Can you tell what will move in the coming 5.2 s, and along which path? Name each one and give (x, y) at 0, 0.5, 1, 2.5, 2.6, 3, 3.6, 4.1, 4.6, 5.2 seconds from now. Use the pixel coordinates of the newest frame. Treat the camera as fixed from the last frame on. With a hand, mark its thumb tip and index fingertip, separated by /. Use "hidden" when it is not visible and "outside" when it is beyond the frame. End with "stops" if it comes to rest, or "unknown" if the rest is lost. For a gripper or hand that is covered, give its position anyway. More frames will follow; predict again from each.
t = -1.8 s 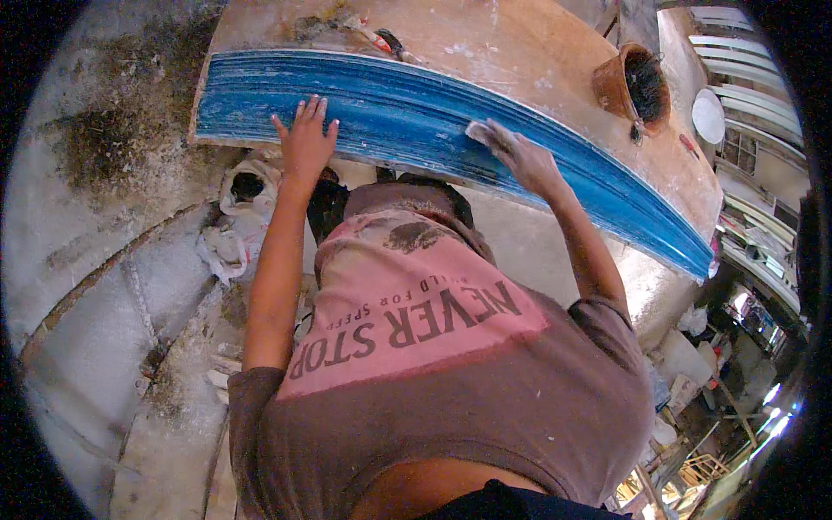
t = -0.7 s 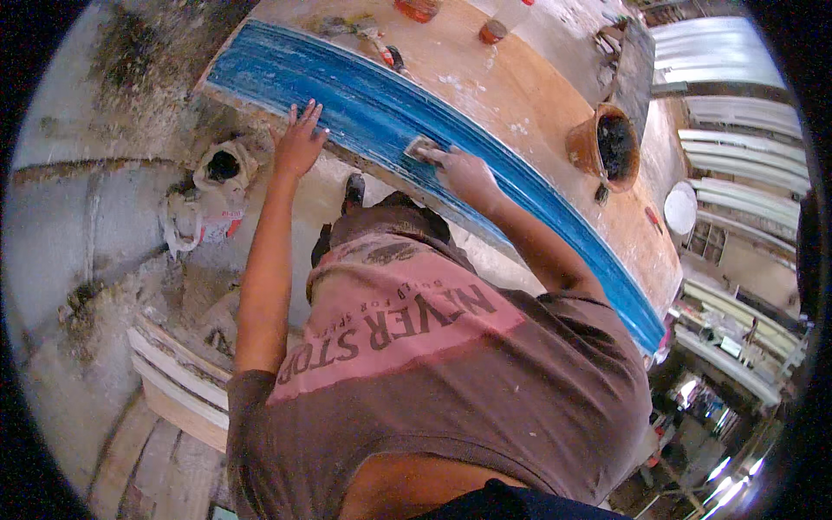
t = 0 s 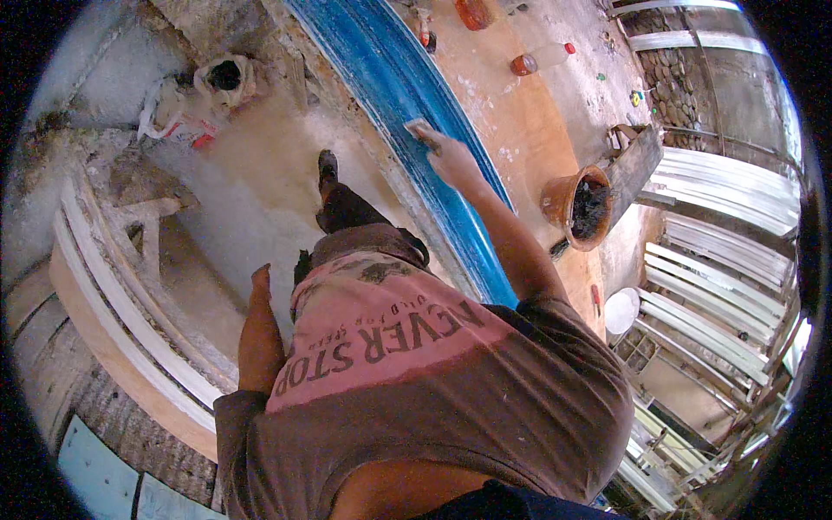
metal putty knife with yellow-black handle: (426, 136) (441, 151) (440, 158) (359, 48) (365, 57) (352, 33) outside (332, 5) (334, 16) outside
left hand: (271, 257)/(270, 260) (275, 223)/(275, 224) (277, 192)/(277, 194) (246, 190)/(249, 189) (246, 191)/(248, 191) (243, 217)/(247, 217) (222, 203)/(227, 201) (222, 163)/(227, 163) (215, 122)/(221, 123) (216, 82)/(221, 86)
right hand: (433, 152)/(418, 127) (452, 165)/(432, 138) (446, 177)/(434, 147) (351, 67)/(350, 52) (358, 74)/(356, 58) (348, 49)/(344, 30) (325, 7)/outside (328, 17)/(330, 11) (324, 20)/(327, 13) (308, 1)/outside

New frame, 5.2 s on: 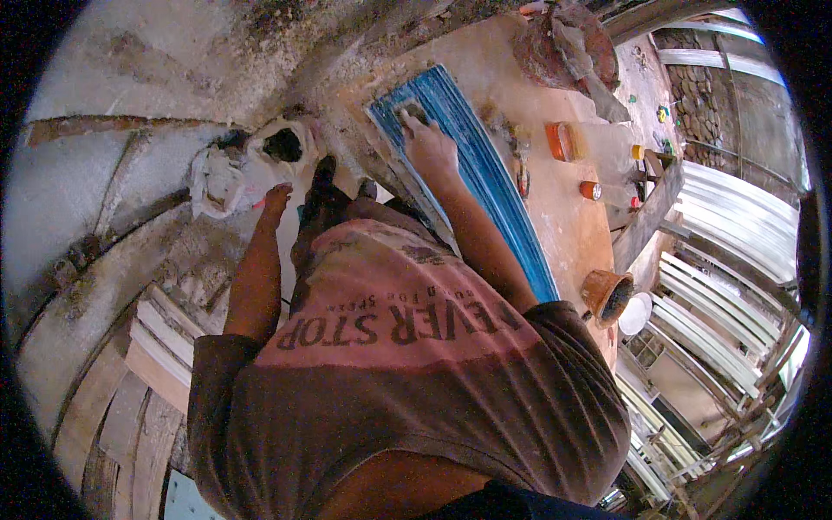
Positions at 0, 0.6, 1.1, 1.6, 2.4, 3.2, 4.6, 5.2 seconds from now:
metal putty knife with yellow-black handle: (415, 117) (406, 118) (412, 130) (479, 108) (438, 177) (429, 151) (405, 118) (400, 115)
left hand: (288, 187)/(291, 185) (276, 188)/(280, 185) (279, 178)/(281, 177) (270, 176)/(274, 176) (392, 125)/(402, 97) (389, 117)/(403, 95) (368, 106)/(370, 88) (349, 106)/(348, 92)
right hand: (407, 139)/(405, 116) (404, 138)/(401, 121) (404, 144)/(401, 118) (464, 115)/(460, 98) (443, 193)/(433, 169) (443, 172)/(430, 148) (403, 151)/(403, 122) (396, 150)/(398, 119)

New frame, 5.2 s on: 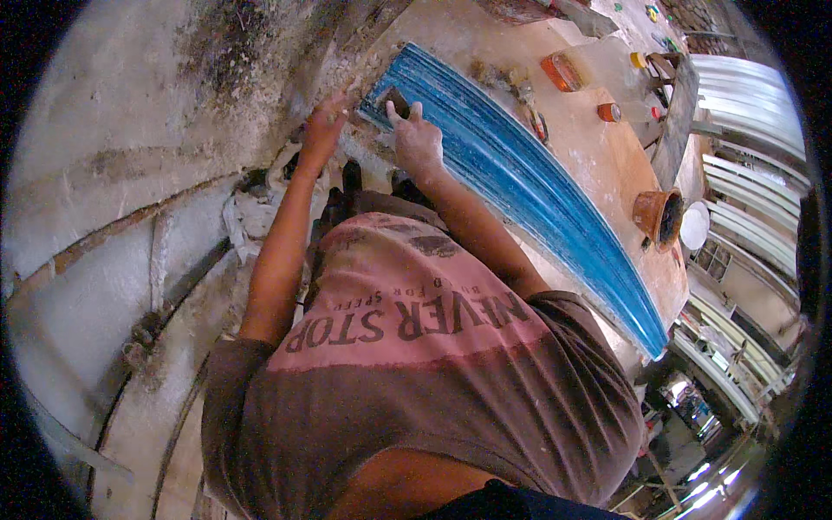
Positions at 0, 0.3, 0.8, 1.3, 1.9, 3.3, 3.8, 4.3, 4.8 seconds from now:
metal putty knife with yellow-black handle: (397, 104) (383, 109) (353, 110) (340, 81) (318, 50) (426, 124) (443, 138) (424, 126) (452, 149)
paintbrush with red-orange handle: (533, 113) (533, 113) (523, 112) (593, 187) (447, 103) (515, 287) (515, 300) (506, 292) (495, 288)
left hand: (345, 113)/(340, 100) (368, 115)/(371, 112) (350, 101)/(351, 103) (341, 89)/(340, 87) (317, 53)/(316, 40) (422, 126)/(416, 131) (433, 138)/(422, 141) (422, 129)/(411, 129) (441, 143)/(428, 144)
right hand: (405, 137)/(396, 108) (383, 127)/(383, 99) (512, 109)/(522, 109) (608, 201)/(599, 192) (425, 99)/(426, 95) (520, 293)/(519, 291) (519, 306)/(517, 303) (510, 294)/(508, 292) (501, 289)/(500, 286)

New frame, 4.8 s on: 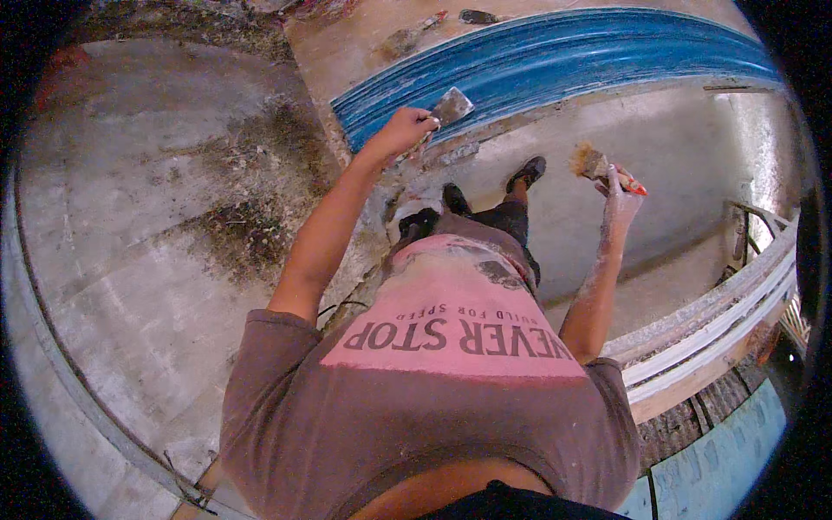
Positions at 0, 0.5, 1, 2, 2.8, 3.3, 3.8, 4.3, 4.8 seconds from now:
metal putty knife with yellow-black handle: (439, 117) (440, 117) (485, 95) (562, 66) (552, 69) (534, 71) (549, 58) (496, 43) (502, 63)
paintbrush with red-orange handle: (605, 170) (604, 169) (627, 183) (660, 173) (638, 167) (655, 159) (659, 141) (667, 62) (686, 72)
left hand: (427, 125)/(424, 136) (445, 119)/(438, 118) (490, 103)/(483, 93) (552, 76)/(540, 70) (548, 70)/(543, 79) (538, 66)/(534, 77) (550, 61)/(547, 71) (492, 57)/(483, 51) (498, 77)/(486, 66)
right hand: (612, 165)/(611, 163) (611, 166)/(610, 164) (634, 180)/(632, 180) (666, 170)/(662, 170) (644, 165)/(641, 165) (663, 158)/(660, 158) (661, 140)/(658, 139) (648, 55)/(648, 59) (672, 66)/(669, 66)

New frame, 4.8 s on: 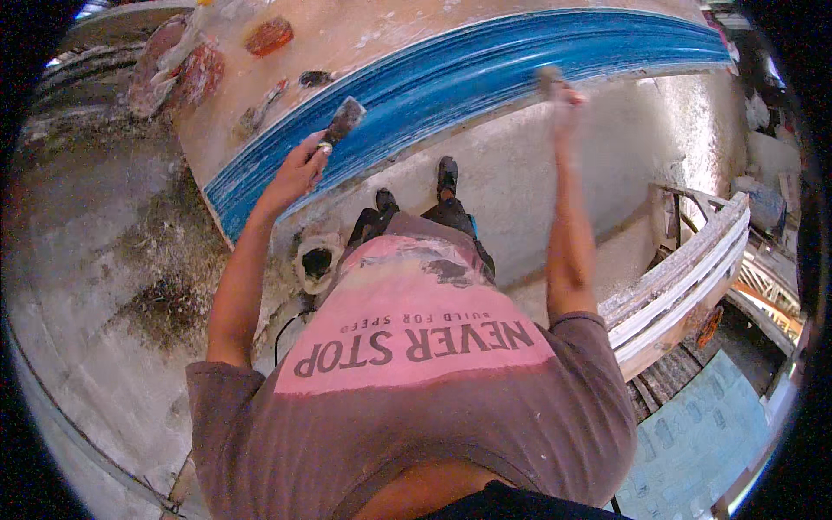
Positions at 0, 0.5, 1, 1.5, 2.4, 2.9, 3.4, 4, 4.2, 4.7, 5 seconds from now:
metal putty knife with yellow-black handle: (334, 134) (386, 136) (354, 148) (429, 120) (538, 69) (579, 57) (614, 51) (597, 53) (633, 43) (652, 41) (670, 40)
paintbrush with red-orange handle: (556, 86) (558, 144) (568, 143) (542, 158) (594, 173) (620, 174) (651, 127) (661, 125) (671, 122) (685, 131) (674, 72)
left hand: (326, 154)/(323, 137) (380, 147)/(373, 139) (362, 159)/(368, 142) (407, 136)/(417, 119) (522, 72)/(519, 68) (567, 59)/(562, 53) (605, 53)/(597, 48) (607, 57)/(593, 56) (636, 52)/(623, 48) (654, 46)/(647, 48) (673, 44)/(666, 46)
right hand: (537, 83)/(536, 82) (568, 142)/(570, 140) (578, 143)/(577, 141) (551, 156)/(551, 154) (604, 173)/(602, 172) (627, 173)/(625, 173) (657, 130)/(655, 130) (666, 126)/(663, 126) (676, 122)/(673, 122) (689, 130)/(686, 130) (678, 75)/(673, 73)

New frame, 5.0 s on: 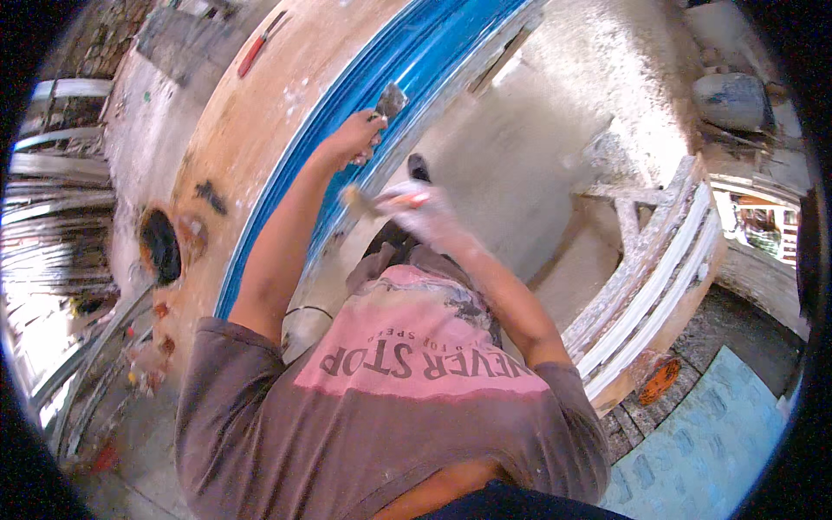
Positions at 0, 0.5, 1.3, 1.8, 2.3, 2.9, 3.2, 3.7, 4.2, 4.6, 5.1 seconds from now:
metal putty knife with yellow-black handle: (383, 113) (378, 63) (421, 86) (409, 63) (501, 16) outside outside outside outside (366, 74) (308, 146)
paintbrush with red-orange handle: (381, 203) outside (512, 7) (521, 0) outside (637, 104) (633, 88) (606, 75) outside outside (380, 86)
left hand: (387, 119)/(388, 126) (372, 67)/(380, 79) (421, 93)/(421, 103) (417, 71)/(418, 78) (503, 21)/(495, 22) outside outside/(511, 5) outside/(512, 6) outside (369, 73)/(373, 77) (308, 150)/(309, 143)
right hand: (386, 207)/(386, 200) outside (524, 10)/(515, 6) (528, 0)/outside outside (642, 104)/(641, 106) (636, 87)/(635, 89) (612, 76)/(611, 78) outside outside (385, 82)/(386, 90)

